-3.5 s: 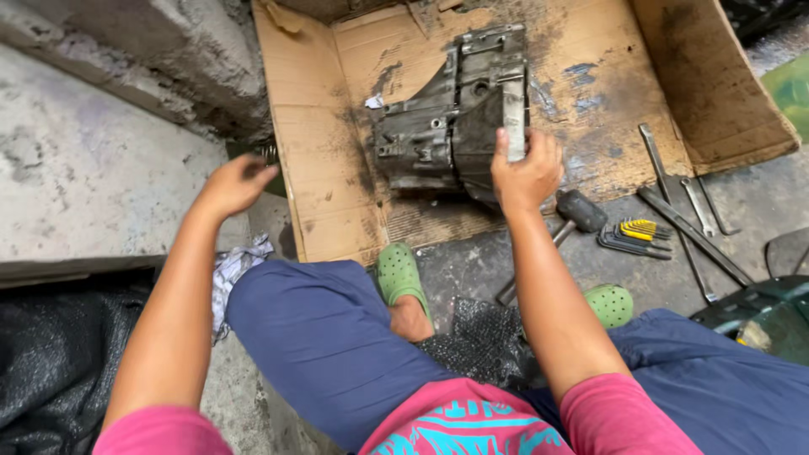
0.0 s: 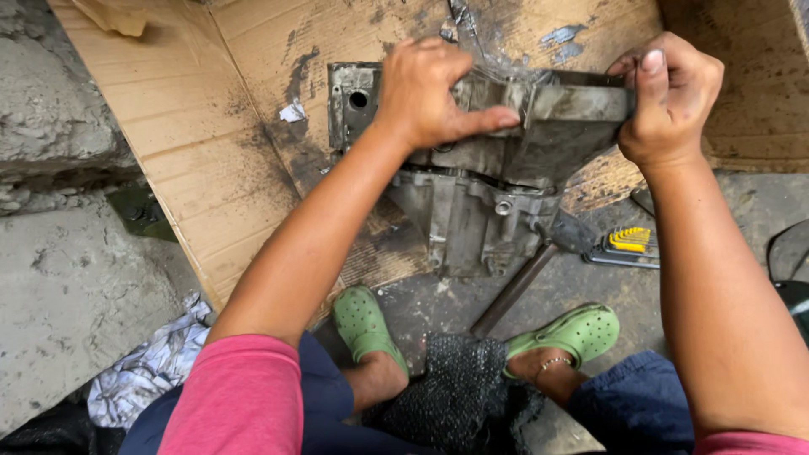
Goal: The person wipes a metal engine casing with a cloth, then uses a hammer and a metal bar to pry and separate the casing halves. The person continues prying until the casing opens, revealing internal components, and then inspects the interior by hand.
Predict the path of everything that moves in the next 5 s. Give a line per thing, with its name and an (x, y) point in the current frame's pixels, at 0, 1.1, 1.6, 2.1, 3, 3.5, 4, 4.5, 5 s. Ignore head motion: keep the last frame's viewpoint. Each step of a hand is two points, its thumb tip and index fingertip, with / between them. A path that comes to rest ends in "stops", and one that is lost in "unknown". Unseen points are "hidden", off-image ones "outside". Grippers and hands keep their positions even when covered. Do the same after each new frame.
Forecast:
metal engine casing: (478, 164) hidden (503, 169) (513, 162) (493, 140) stops
black rubber mallet: (537, 265) (537, 265) (537, 265) (537, 265) (582, 272) (626, 274) (639, 70) (616, 139) (610, 181)

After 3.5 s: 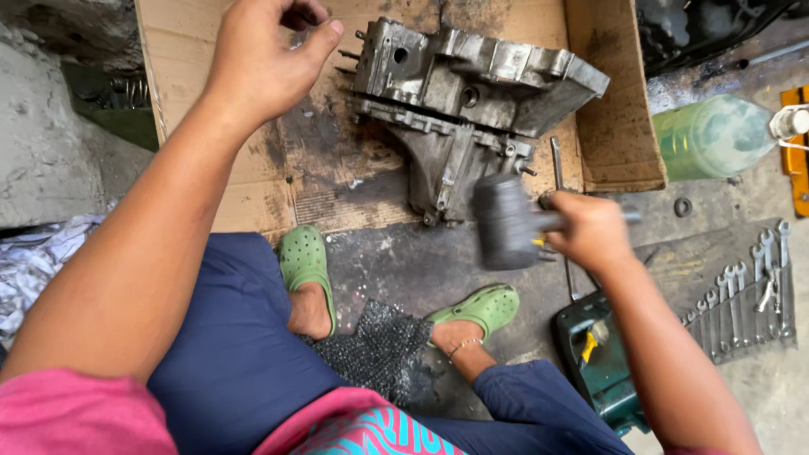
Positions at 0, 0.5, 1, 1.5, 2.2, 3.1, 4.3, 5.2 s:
black rubber mallet: (544, 221) (572, 68) (547, 126) (537, 165) (536, 174) (480, 231) (593, 166) (567, 145)
left hand: (329, 30)/(318, 21) (233, 28)/(226, 18) (232, 33)/(223, 25) (236, 43)/(228, 34) (293, 46)/(283, 37) (294, 40)/(288, 35) (326, 59)/(316, 53) (312, 53)/(307, 43)
right hand: (547, 231)/(556, 213) (565, 113)/(581, 112) (541, 142)/(550, 138) (542, 163)/(546, 157) (536, 169)/(541, 165) (506, 201)/(511, 198) (583, 177)/(596, 172) (566, 152)/(569, 152)

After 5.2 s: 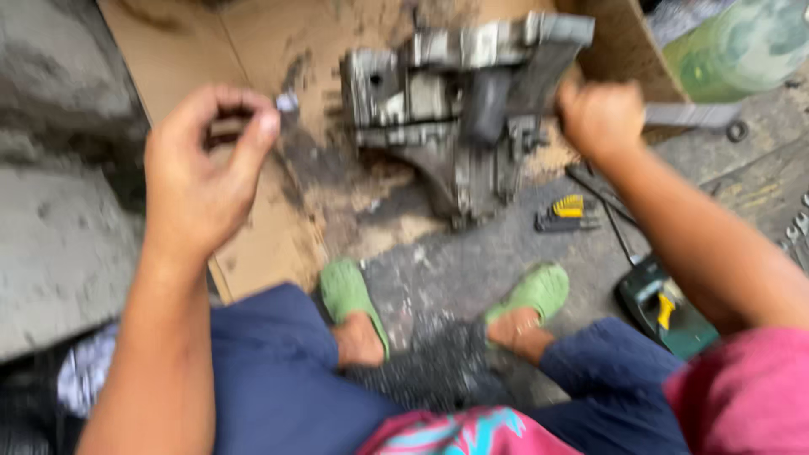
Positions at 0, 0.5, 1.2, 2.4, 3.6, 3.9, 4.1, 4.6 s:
black rubber mallet: (562, 109) (584, 111) (525, 228) (532, 127) (523, 242) (545, 142) (599, 135) (627, 208)
left hand: (268, 115)/(263, 107) (251, 111)/(243, 105) (262, 101)/(255, 97) (162, 117)/(160, 113) (230, 119)/(226, 109) (275, 105)/(270, 99) (325, 115)/(321, 109) (416, 108)/(407, 93)
right hand: (565, 115)/(568, 115) (606, 110)/(613, 113) (541, 196)/(546, 192) (540, 131)/(549, 127) (538, 228)/(537, 216) (547, 172)/(567, 167) (581, 151)/(556, 152) (615, 203)/(592, 178)

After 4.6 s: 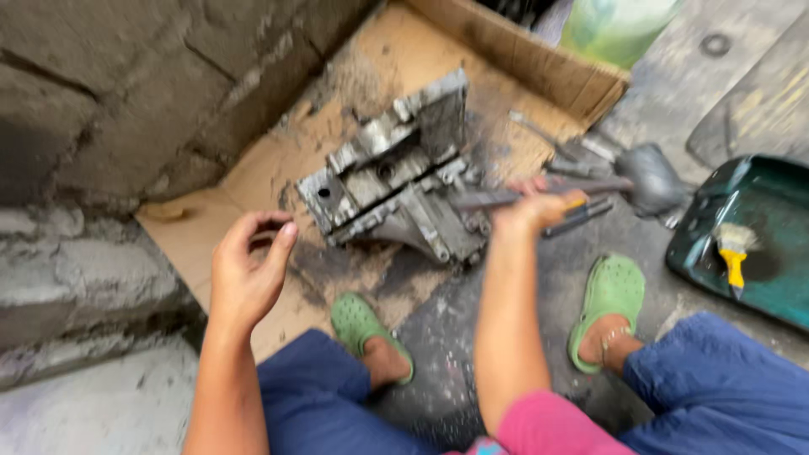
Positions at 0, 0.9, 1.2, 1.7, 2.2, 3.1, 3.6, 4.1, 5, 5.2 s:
metal engine casing: (398, 177) (398, 177) (404, 174) (406, 182) (404, 174) (384, 204) (386, 220) (396, 197) stops
black rubber mallet: (588, 190) (527, 117) (589, 174) (547, 237) (503, 233) (507, 229) (470, 224) (500, 218) (404, 232) (381, 227)
left hand: (295, 227)/(289, 217) (336, 217)/(320, 209) (444, 272)/(444, 230) (329, 171)/(291, 160) (329, 179)/(307, 182) (312, 241)/(294, 241) (305, 244)/(298, 231) (346, 183)/(319, 186) (328, 182)/(320, 180) (317, 189)/(311, 178)
right hand: (575, 191)/(538, 178) (540, 132)/(498, 137) (598, 183)/(557, 177) (526, 222)/(522, 228) (489, 212)/(481, 218) (507, 206)/(485, 215) (470, 220)/(451, 222) (499, 213)/(479, 215) (394, 223)/(376, 226) (379, 221)/(364, 225)

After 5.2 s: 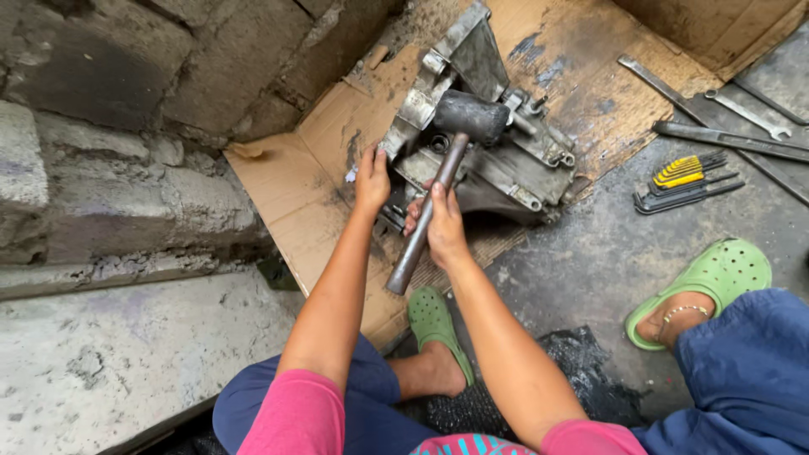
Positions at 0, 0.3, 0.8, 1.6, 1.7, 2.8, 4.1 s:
black rubber mallet: (445, 177) (489, 188) (457, 179) (635, 210) (436, 176) (575, 195) (422, 158)
left hand: (383, 133)/(380, 122) (379, 141)/(380, 130) (370, 145)/(383, 138) (370, 153)/(383, 143) (364, 151)/(380, 144) (402, 173)/(383, 150) (399, 174)/(384, 164)
right hand: (444, 169)/(427, 174) (508, 180)/(479, 184) (474, 179)/(439, 187) (618, 213)/(573, 192) (483, 178)/(447, 190) (552, 189)/(518, 192) (432, 173)/(407, 196)

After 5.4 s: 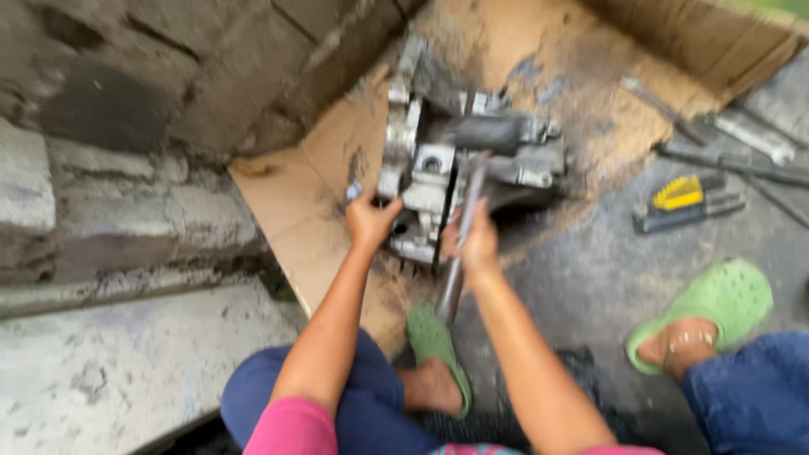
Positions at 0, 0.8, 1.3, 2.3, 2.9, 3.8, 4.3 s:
black rubber mallet: (473, 202) (621, 221) (612, 208) (437, 236) (438, 207) (706, 228) (575, 192)
left hand: (402, 197)/(384, 186) (384, 181)/(387, 177) (354, 170)/(393, 174) (355, 174)/(384, 178) (357, 174)/(382, 180) (357, 180)/(389, 183) (350, 179)/(387, 180)
right hand: (486, 189)/(450, 209) (613, 221)/(560, 213) (632, 212)/(577, 215) (459, 227)/(422, 249) (466, 196)/(432, 216) (747, 221)/(682, 207) (592, 189)/(547, 205)

